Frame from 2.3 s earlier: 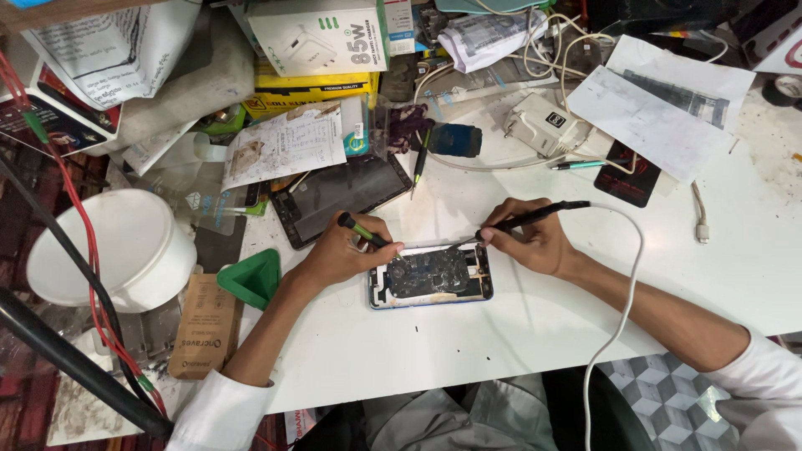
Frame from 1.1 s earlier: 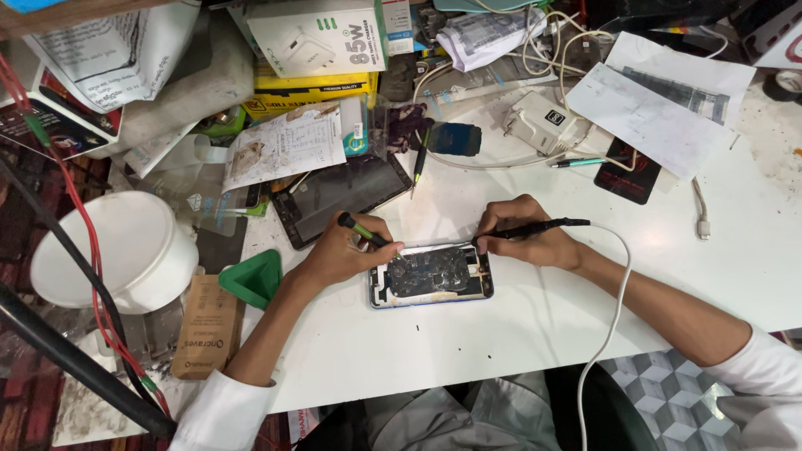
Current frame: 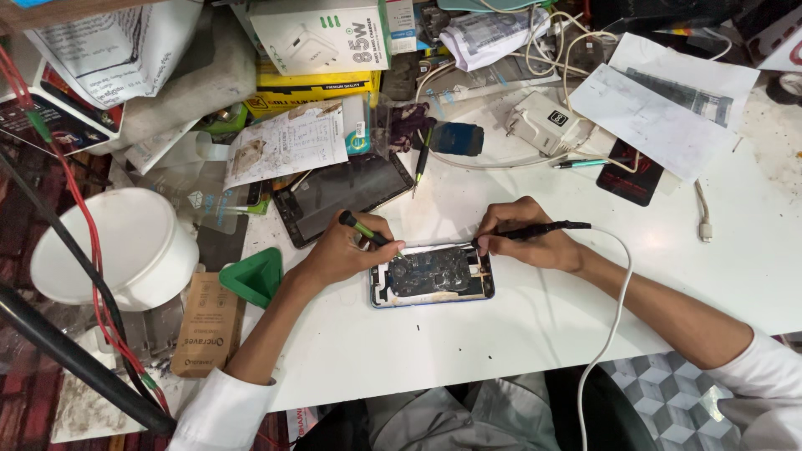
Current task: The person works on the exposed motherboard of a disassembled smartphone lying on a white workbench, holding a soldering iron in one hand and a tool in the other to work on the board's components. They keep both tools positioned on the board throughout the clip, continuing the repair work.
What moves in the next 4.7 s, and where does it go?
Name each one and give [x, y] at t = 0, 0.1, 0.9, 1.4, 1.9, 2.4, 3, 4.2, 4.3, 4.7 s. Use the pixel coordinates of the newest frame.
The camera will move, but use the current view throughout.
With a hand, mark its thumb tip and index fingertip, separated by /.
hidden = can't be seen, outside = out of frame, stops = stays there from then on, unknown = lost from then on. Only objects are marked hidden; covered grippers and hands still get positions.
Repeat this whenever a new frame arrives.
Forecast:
right hand: [482, 243]/[485, 245] [482, 244]/[484, 245] [478, 249]/[479, 248] [479, 251]/[481, 250] [478, 254]/[480, 252] stops

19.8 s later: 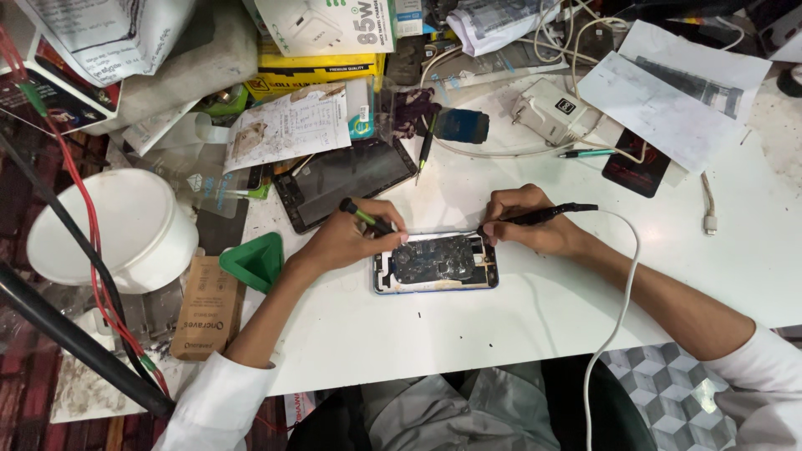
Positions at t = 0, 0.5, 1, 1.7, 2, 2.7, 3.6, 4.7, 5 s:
left hand: [405, 241]/[399, 238] [406, 242]/[406, 237] [405, 236]/[410, 220] [405, 241]/[406, 226] [404, 228]/[407, 226] [404, 239]/[403, 232] stops

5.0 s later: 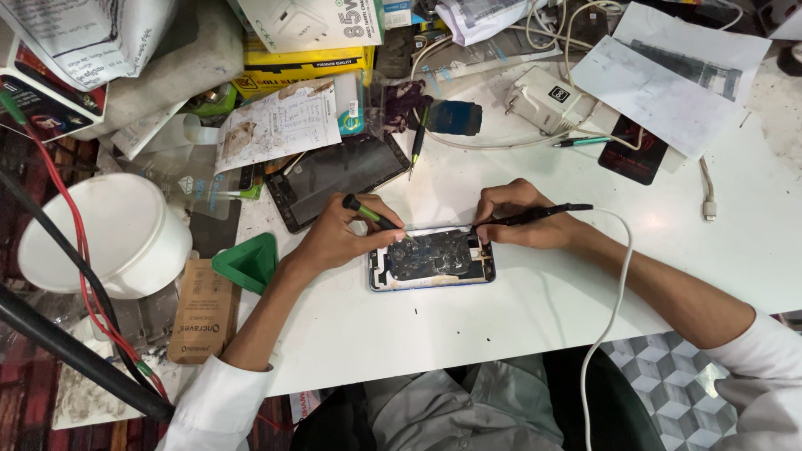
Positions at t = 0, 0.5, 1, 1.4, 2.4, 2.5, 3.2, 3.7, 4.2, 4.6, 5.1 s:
black soldering iron with white cord: [531, 215] [530, 213] [531, 219] [531, 272] [536, 225] [535, 228] [534, 261] [535, 233] [535, 226] stops
right hand: [476, 235]/[479, 233] [473, 231]/[482, 232] [475, 234]/[485, 235] [478, 265]/[488, 265] [479, 231]/[495, 239] [479, 234]/[496, 243] [475, 256]/[493, 255] [481, 238]/[495, 238] stops

